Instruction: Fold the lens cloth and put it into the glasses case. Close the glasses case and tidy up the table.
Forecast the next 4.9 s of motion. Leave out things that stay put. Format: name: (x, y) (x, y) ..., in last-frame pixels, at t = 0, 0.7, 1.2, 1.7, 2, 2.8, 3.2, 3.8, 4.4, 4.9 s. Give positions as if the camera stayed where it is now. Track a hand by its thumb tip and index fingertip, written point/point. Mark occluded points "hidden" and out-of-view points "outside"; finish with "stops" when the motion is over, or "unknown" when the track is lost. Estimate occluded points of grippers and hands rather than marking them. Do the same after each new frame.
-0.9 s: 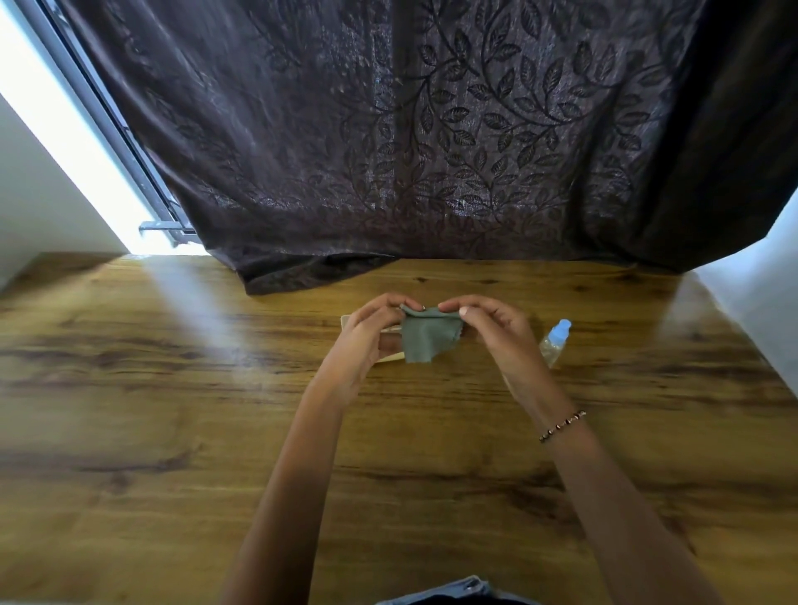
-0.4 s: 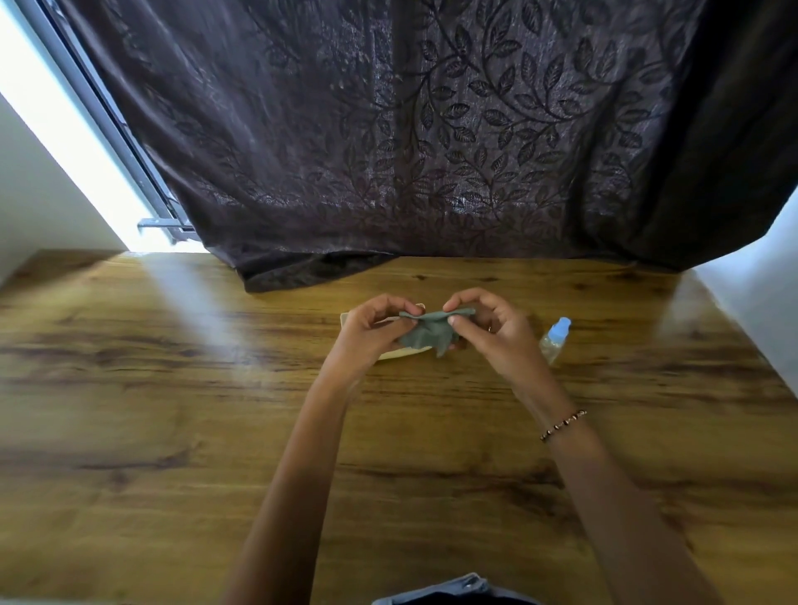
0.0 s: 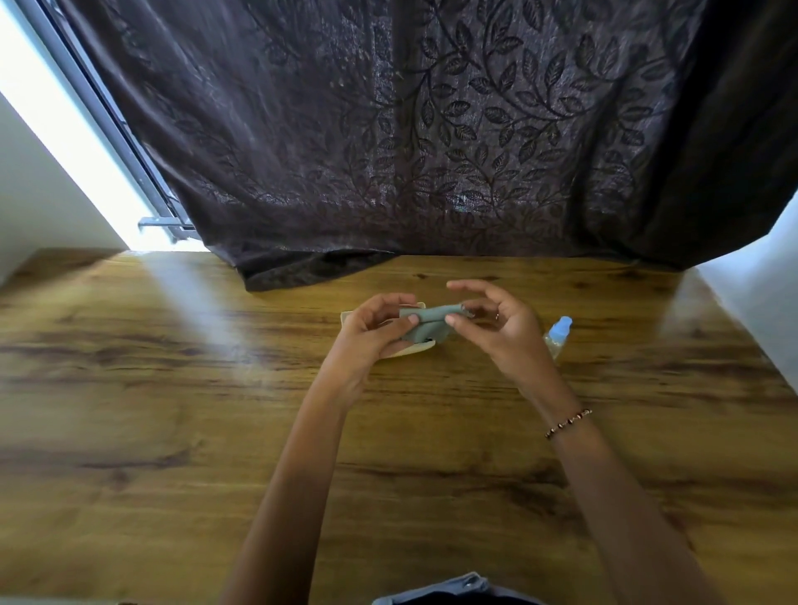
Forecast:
grey-green lens cloth: (431, 321) (432, 330) (433, 332) (414, 328) (386, 343) (394, 349) (394, 349) hidden hidden hidden
translucent plastic glasses case: (394, 342) (394, 342) (394, 342) (385, 335) (379, 342) (388, 342) (391, 344) (397, 348) (401, 347) (412, 346)
left hand: (416, 316)/(417, 301) (412, 322)/(416, 309) (348, 315)/(337, 304) (343, 332)/(342, 327) (342, 336)/(344, 329) (347, 338)/(350, 326) (345, 332)/(358, 337) (356, 353)/(360, 336) (378, 349)/(365, 338) (393, 343)/(377, 338)
right hand: (449, 318)/(448, 293) (430, 336)/(427, 312) (432, 331)/(431, 326) (417, 325)/(413, 322) (390, 339)/(392, 333) (432, 305)/(428, 319) (435, 314)/(426, 314) (438, 342)/(423, 334) (430, 351)/(435, 329) (437, 352)/(451, 333)

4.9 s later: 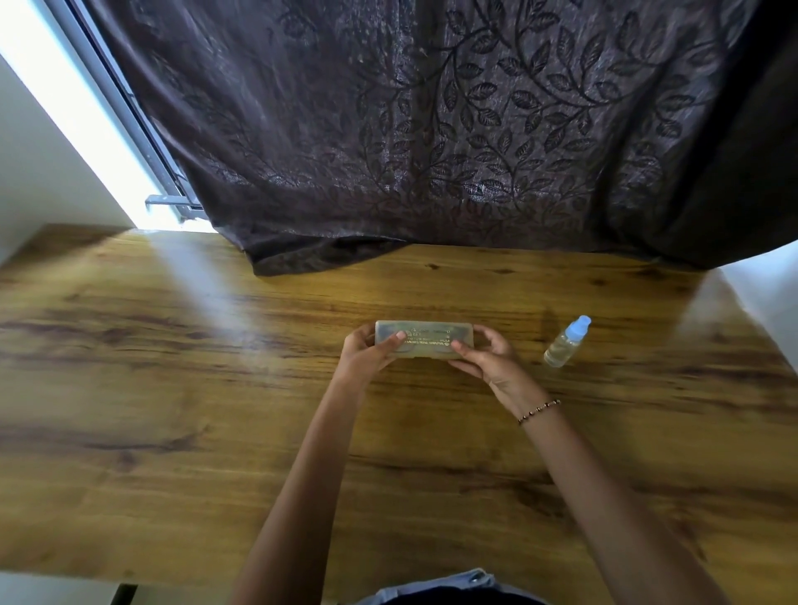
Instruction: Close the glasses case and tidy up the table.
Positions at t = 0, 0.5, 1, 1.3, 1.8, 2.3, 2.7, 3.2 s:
translucent plastic glasses case: (424, 339) (453, 316) stops
small spray bottle with blue cap: (566, 342) (566, 342) (566, 342) (566, 342) (571, 343) (543, 316) (524, 309) (522, 310)
left hand: (404, 335)/(387, 329) (436, 308)/(409, 307) (430, 308)/(410, 307) (417, 307)/(408, 308) (404, 321)/(403, 313) (405, 320)/(402, 314) (405, 321)/(403, 314) (391, 317)/(385, 313)
right hand: (449, 346)/(463, 327) (480, 316)/(494, 311) (479, 315)/(493, 315) (487, 312)/(496, 315) (548, 359)/(550, 371) (525, 330)/(544, 323) (509, 321)/(527, 315) (514, 329)/(532, 326)

